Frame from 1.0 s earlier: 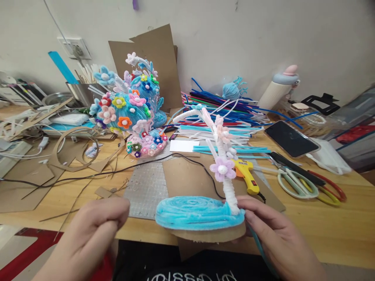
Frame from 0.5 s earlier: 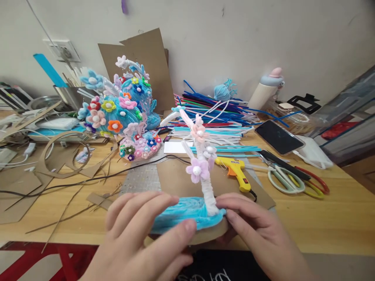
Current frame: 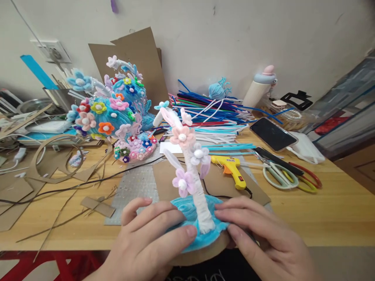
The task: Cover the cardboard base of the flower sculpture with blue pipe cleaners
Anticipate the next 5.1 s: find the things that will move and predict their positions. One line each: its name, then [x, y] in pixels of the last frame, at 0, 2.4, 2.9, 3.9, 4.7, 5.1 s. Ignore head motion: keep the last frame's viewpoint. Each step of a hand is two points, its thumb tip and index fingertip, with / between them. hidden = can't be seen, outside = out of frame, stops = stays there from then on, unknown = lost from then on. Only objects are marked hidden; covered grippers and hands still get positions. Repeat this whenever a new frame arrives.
flower sculpture with white stem and round blue base: [196, 215] [179, 220] [184, 225] [183, 211] [188, 221] [189, 223]
blue pipe cleaner: hidden [203, 240] [204, 257] [226, 268] stops
left hand: [169, 230]/[190, 234] [157, 248]/[161, 264] [156, 239]/[154, 227] [166, 227]/[171, 227] [175, 232]/[178, 232] [191, 243]/[183, 230]
right hand: [231, 225]/[216, 219] [218, 228]/[194, 211] [219, 240]/[202, 238] [255, 179]/[257, 184] unknown

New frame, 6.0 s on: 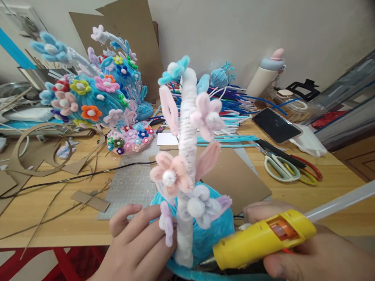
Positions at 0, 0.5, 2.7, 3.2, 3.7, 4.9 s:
flower sculpture with white stem and round blue base: [190, 225] [188, 221] [187, 213] [186, 213] [184, 212] [175, 198]
yellow hot glue gun: [267, 240] [276, 236] [294, 216] [243, 164] [241, 169] [241, 169]
blue pipe cleaner: [214, 276] [214, 276] [214, 276] [214, 276] [216, 259] [190, 228]
left hand: [168, 231]/[174, 241] [177, 244]/[175, 233] [170, 238]/[167, 228] unknown
right hand: outside/[255, 250] [274, 273]/[270, 249] [280, 230]/[267, 221] [246, 168]/[248, 171] [236, 259]/[226, 263] [210, 244]/[185, 237]

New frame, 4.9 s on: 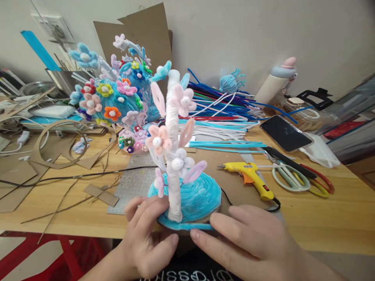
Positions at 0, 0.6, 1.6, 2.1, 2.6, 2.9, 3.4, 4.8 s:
blue pipe cleaner: [199, 226] [188, 226] [205, 226] [210, 222] [211, 221] [211, 220] [212, 215] [211, 216]
left hand: [163, 225]/[171, 207] [173, 223]/[173, 206] [167, 222]/[178, 231] [166, 220]/[177, 233] unknown
right hand: [219, 242]/[194, 234] [214, 239]/[194, 229] [249, 237]/[223, 232] [235, 219]/[217, 221] [232, 219]/[214, 222] [231, 216]/[214, 221] [232, 204]/[224, 209] [228, 207]/[218, 213]

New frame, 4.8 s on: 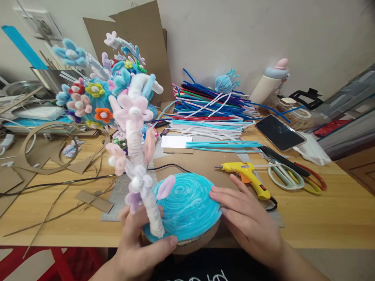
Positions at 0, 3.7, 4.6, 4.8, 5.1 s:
flower sculpture with white stem and round blue base: [180, 207] [179, 213] [175, 217] stops
left hand: [164, 231]/[170, 236] [171, 250]/[176, 255] [148, 239]/[146, 240] [148, 240]/[131, 246] [142, 237]/[140, 235]
right hand: [226, 210]/[216, 217] [212, 254]/[203, 253] [211, 265]/[197, 264] [213, 266]/[198, 263] [212, 265]/[195, 261]

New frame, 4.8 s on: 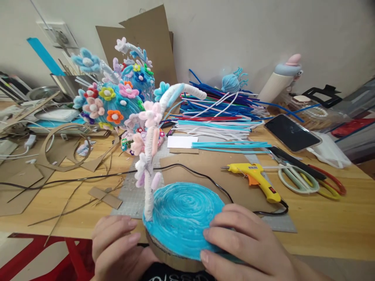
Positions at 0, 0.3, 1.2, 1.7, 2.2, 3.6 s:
flower sculpture with white stem and round blue base: [180, 215] [182, 216] [182, 216] [184, 216] [187, 210] [185, 209]
left hand: [156, 236]/[140, 240] [150, 232]/[148, 230] [128, 220]/[113, 225] [115, 198]/[102, 204] unknown
right hand: [219, 263]/[204, 260] [219, 263]/[202, 259] [214, 258]/[203, 258] [219, 256]/[209, 256] [227, 244]/[216, 242] [225, 244]/[212, 240]

